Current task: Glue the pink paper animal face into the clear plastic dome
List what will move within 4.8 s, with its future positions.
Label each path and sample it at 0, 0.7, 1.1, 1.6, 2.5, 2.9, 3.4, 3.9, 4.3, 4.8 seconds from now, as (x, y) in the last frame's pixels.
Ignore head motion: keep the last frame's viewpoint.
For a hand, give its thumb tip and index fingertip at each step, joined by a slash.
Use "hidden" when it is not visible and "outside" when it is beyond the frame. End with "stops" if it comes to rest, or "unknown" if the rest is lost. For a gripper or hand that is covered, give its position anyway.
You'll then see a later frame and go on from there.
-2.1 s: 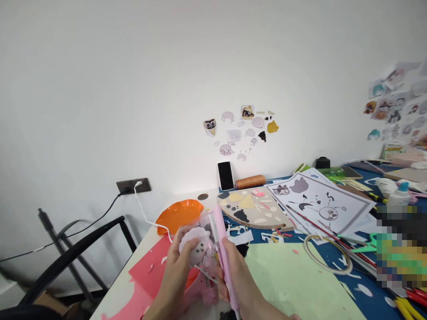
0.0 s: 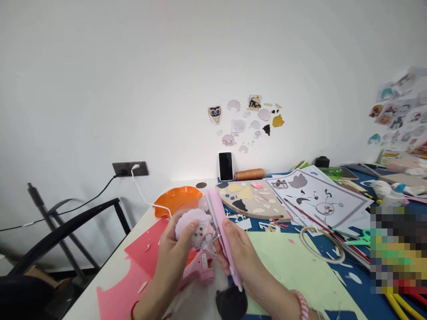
clear plastic dome with pink paper animal face: (195, 228) (189, 220) (185, 217) (192, 218) (192, 219) (190, 219) (186, 216) (183, 216) stops
pink mini flat iron: (224, 236) (234, 232) (229, 235) (227, 237) (230, 235) (229, 237) (228, 236) (226, 238) (226, 237) (222, 230)
right hand: (223, 217)/(216, 241) (236, 206)/(218, 222) (229, 212)/(217, 233) (225, 215)/(217, 237) (225, 215)/(221, 235) (231, 212)/(220, 239) (228, 215)/(214, 232) (219, 221)/(217, 239) (220, 221)/(218, 239) (221, 224)/(219, 239)

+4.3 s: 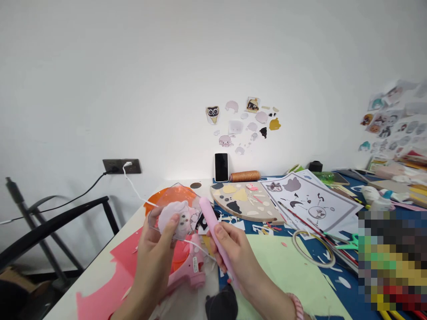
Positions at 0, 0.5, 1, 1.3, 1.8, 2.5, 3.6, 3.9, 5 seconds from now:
clear plastic dome with pink paper animal face: (176, 218) (174, 217) (174, 217) (174, 217) (175, 217) (158, 224) (179, 215) (184, 215) (180, 215)
pink mini flat iron: (218, 240) (215, 232) (215, 233) (216, 232) (214, 233) (200, 247) (220, 240) (222, 239) (223, 236)
left hand: (177, 213)/(169, 207) (175, 213)/(168, 208) (175, 214)/(169, 205) (174, 214)/(168, 206) (175, 212)/(168, 200) (170, 225)/(156, 232) (180, 217)/(177, 210) (186, 217)/(180, 211) (180, 219)/(175, 213)
right hand: (213, 224)/(210, 242) (214, 226)/(212, 242) (215, 230)/(209, 240) (214, 231)/(210, 239) (212, 232)/(208, 240) (200, 260)/(197, 249) (217, 221)/(210, 239) (220, 219)/(210, 236) (226, 217)/(210, 235)

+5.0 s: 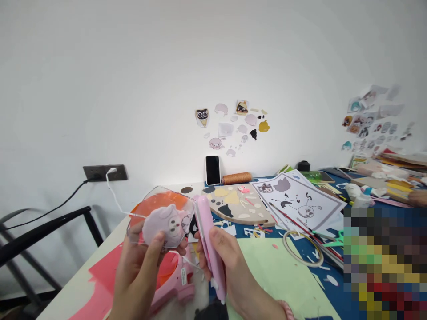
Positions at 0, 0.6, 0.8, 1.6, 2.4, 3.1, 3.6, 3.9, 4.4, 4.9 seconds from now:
clear plastic dome with pink paper animal face: (164, 226) (173, 231) (174, 232) (165, 230) (154, 228) (156, 234) (169, 240) (172, 240) stops
pink mini flat iron: (210, 245) (210, 244) (209, 243) (209, 245) (202, 239) (198, 252) (207, 244) (206, 242) (208, 242) (211, 248)
left hand: (163, 230)/(159, 223) (172, 235)/(168, 226) (174, 238)/(169, 226) unknown
right hand: (213, 225)/(197, 245) (210, 225)/(200, 248) (210, 225)/(201, 248) (207, 227)/(200, 250) (201, 232)/(199, 253) (198, 239)/(194, 260) (205, 229)/(200, 249) (207, 228)/(202, 251) (206, 228)/(204, 250) (215, 225)/(200, 251)

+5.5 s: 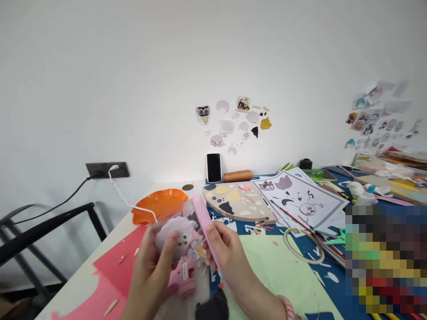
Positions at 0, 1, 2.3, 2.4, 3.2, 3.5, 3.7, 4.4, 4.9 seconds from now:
clear plastic dome with pink paper animal face: (176, 236) (161, 220) (149, 232) (147, 233) (166, 237) (171, 241) (173, 238) (182, 234) (188, 228)
pink mini flat iron: (209, 237) (226, 233) (196, 241) (198, 239) (203, 250) (207, 246) (206, 244) (214, 240) (217, 238)
left hand: (178, 232)/(175, 228) (158, 216)/(156, 229) (147, 220)/(145, 223) (144, 221)/(142, 224) (162, 227)/(163, 232) (168, 230)/(168, 235) (169, 232)/(169, 236) (168, 242)/(167, 214) (175, 232)/(172, 224)
right hand: (207, 223)/(203, 242) (233, 207)/(218, 219) (194, 242)/(190, 246) (195, 242)/(191, 246) (202, 229)/(196, 255) (203, 227)/(197, 250) (203, 226)/(199, 247) (211, 217)/(206, 236) (214, 215)/(208, 234)

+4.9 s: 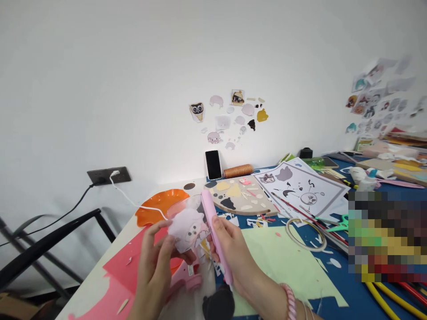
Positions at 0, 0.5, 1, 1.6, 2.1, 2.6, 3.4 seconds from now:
clear plastic dome with pink paper animal face: (187, 228) (190, 222) (188, 220) (190, 220) (189, 221) (184, 221) (165, 213)
pink mini flat iron: (218, 236) (220, 233) (219, 234) (219, 233) (216, 236) (213, 239) (223, 243)
left hand: (174, 233)/(172, 226) (188, 235)/(175, 213) (189, 232)/(175, 207) (188, 233)/(174, 208) (185, 232)/(170, 210) (177, 227)/(163, 209) (156, 222)/(145, 224)
right hand: (213, 213)/(208, 232) (215, 210)/(211, 231) (213, 211)/(208, 228) (212, 213)/(210, 231) (211, 216)/(207, 231) (210, 217)/(204, 236) (228, 209)/(213, 232)

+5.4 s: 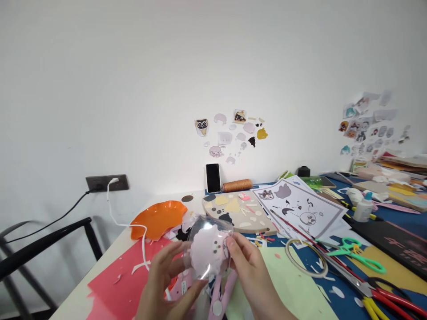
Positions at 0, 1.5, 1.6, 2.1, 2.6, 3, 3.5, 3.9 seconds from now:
left hand: (203, 272)/(183, 247) (196, 265)/(185, 236) (195, 265)/(185, 238) (195, 263)/(187, 238) (195, 263)/(187, 238) (191, 257)/(183, 232) (198, 257)/(193, 242) (200, 255)/(182, 232)
right hand: (226, 236)/(221, 248) (218, 247)/(209, 240) (217, 247)/(209, 241) (218, 250)/(211, 252) (218, 248)/(208, 235) (217, 248)/(208, 241) (219, 246)/(222, 246) (218, 247)/(222, 243)

